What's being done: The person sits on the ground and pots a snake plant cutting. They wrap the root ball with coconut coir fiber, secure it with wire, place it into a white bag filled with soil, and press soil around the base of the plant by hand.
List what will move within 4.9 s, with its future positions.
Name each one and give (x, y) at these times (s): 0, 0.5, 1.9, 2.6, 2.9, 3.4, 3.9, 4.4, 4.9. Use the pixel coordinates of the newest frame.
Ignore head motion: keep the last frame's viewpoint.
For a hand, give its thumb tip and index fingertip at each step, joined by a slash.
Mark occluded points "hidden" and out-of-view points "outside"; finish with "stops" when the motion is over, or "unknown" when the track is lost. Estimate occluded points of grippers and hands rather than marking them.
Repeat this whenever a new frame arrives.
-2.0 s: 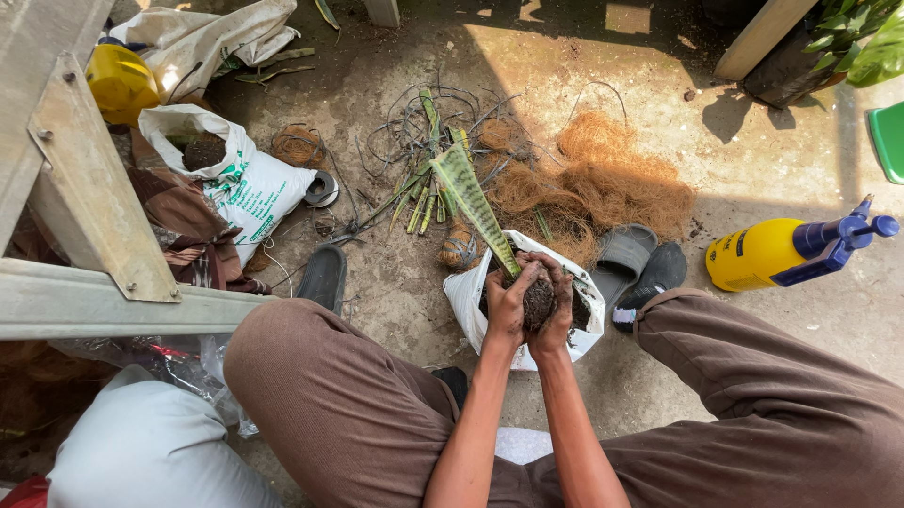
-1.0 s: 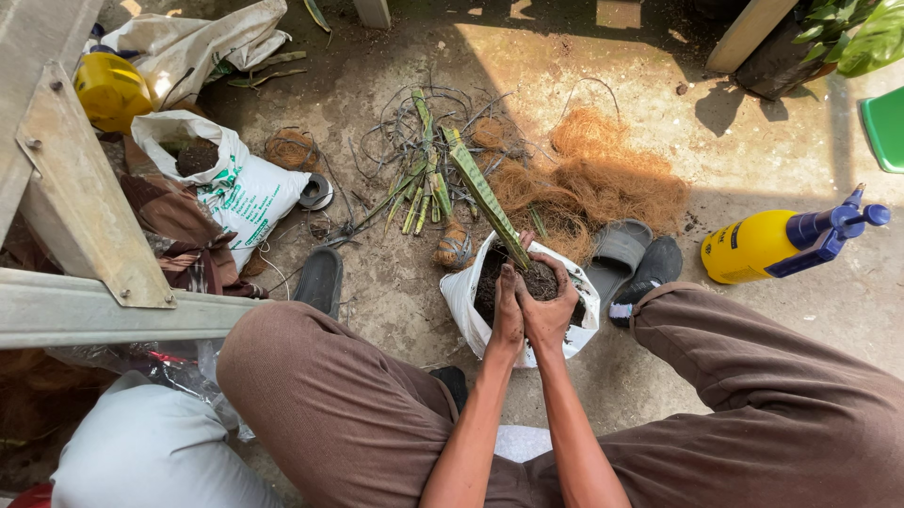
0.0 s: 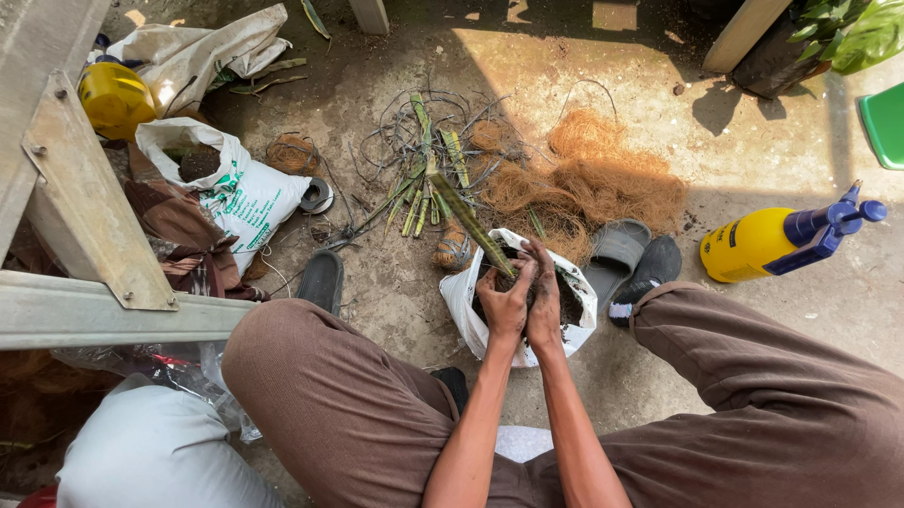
snake plant cutting with soil root ball: (517, 284) (514, 285) (509, 277) (525, 284) (524, 285) (534, 271) (515, 278) (519, 280) (525, 286)
left hand: (531, 260)/(529, 259) (524, 259)/(520, 260) (474, 249)/(507, 252) (535, 258)/(533, 246) (537, 264)/(536, 248) (538, 256)/(543, 247) (527, 261)/(525, 256) (549, 267)/(538, 257) (544, 261)/(542, 260)
right hand: (550, 273)/(534, 241) (532, 276)/(539, 258) (558, 252)/(539, 263) (554, 261)/(532, 259) (548, 264)/(524, 264) (535, 268)/(542, 260) (537, 268)/(528, 245) (570, 275)/(562, 242) (552, 263)/(539, 244)

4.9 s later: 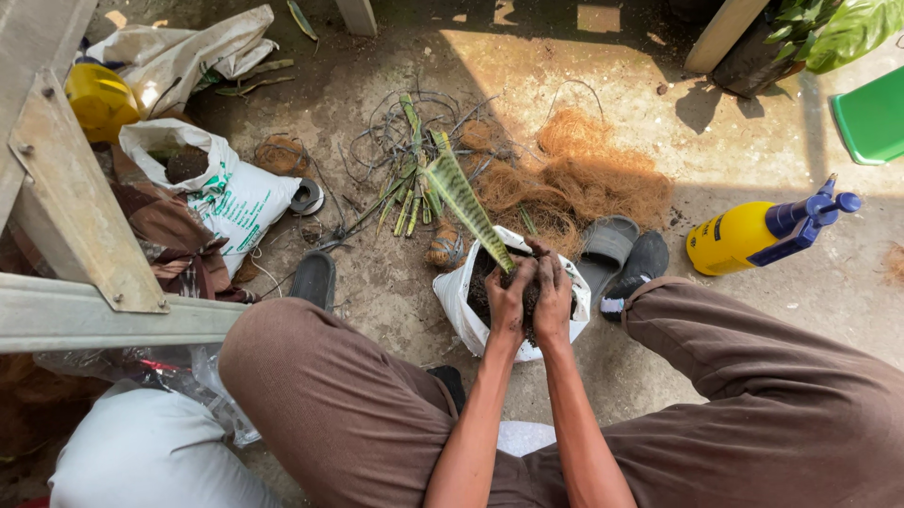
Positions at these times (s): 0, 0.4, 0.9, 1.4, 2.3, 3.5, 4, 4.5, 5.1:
snake plant cutting with soil root ball: (518, 282) (524, 282) (514, 276) (524, 281) (532, 274) (520, 276) (503, 273) (519, 269) (509, 266)
left hand: (536, 257)/(534, 256) (535, 253)/(541, 241) (513, 238)/(517, 233) (530, 242)/(534, 242) (536, 245)/(541, 242) (521, 244)/(527, 248) (507, 243)/(508, 241) (519, 241)/(524, 241) (521, 249)/(518, 241)
right hand: (544, 259)/(531, 241) (547, 259)/(527, 258) (535, 258)/(518, 258) (554, 261)/(528, 264) (554, 261)/(535, 254) (543, 257)/(527, 250) (521, 255)/(504, 251) (538, 251)/(521, 253) (541, 249)/(516, 232)

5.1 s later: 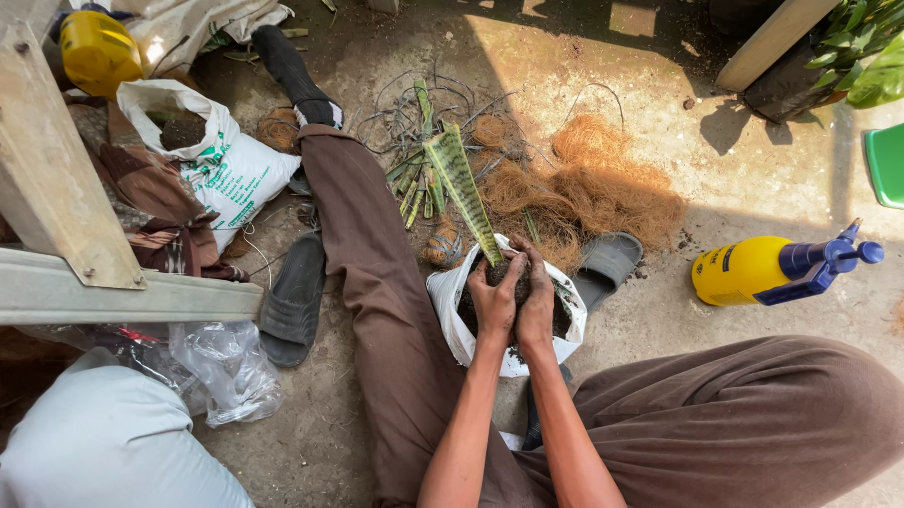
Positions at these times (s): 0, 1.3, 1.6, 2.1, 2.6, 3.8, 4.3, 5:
left hand: (520, 258)/(518, 249) (518, 254)/(531, 249) (522, 255)/(521, 237) (516, 263)/(516, 256) (506, 259)/(508, 257) (508, 256)/(519, 261) (508, 257)/(515, 256) (493, 252)/(503, 253)
right hand: (540, 262)/(517, 239) (535, 260)/(516, 256) (546, 279)/(521, 248) (544, 269)/(520, 245) (521, 273)/(513, 258) (518, 279)/(516, 257) (529, 280)/(517, 259) (552, 279)/(528, 236)

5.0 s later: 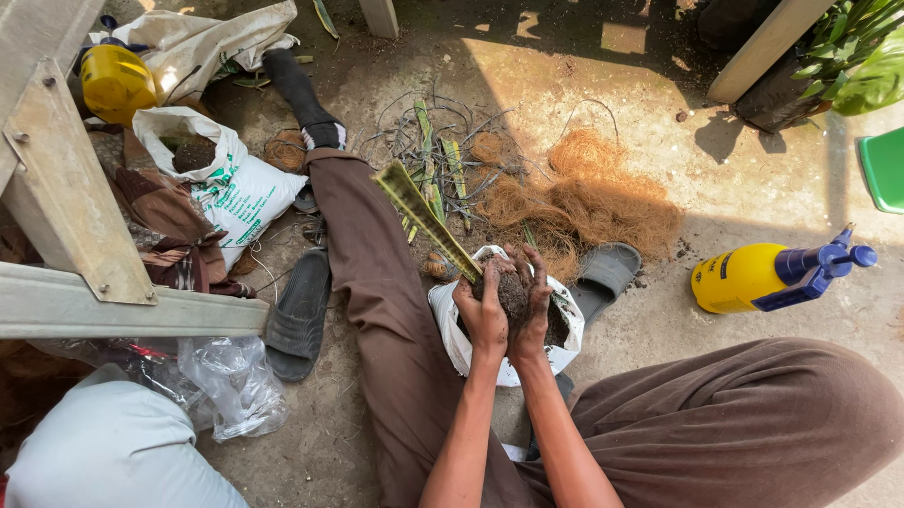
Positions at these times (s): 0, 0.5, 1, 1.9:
snake plant cutting with soil root ball: (499, 288) (514, 292) (510, 286) (516, 294)
left hand: (492, 263)/(503, 265) (527, 271)/(528, 260) (479, 272)/(518, 257) (498, 275)/(515, 265)
right hand: (551, 289)/(526, 247) (535, 279)/(518, 269) (549, 284)/(530, 253) (528, 276)/(516, 269)

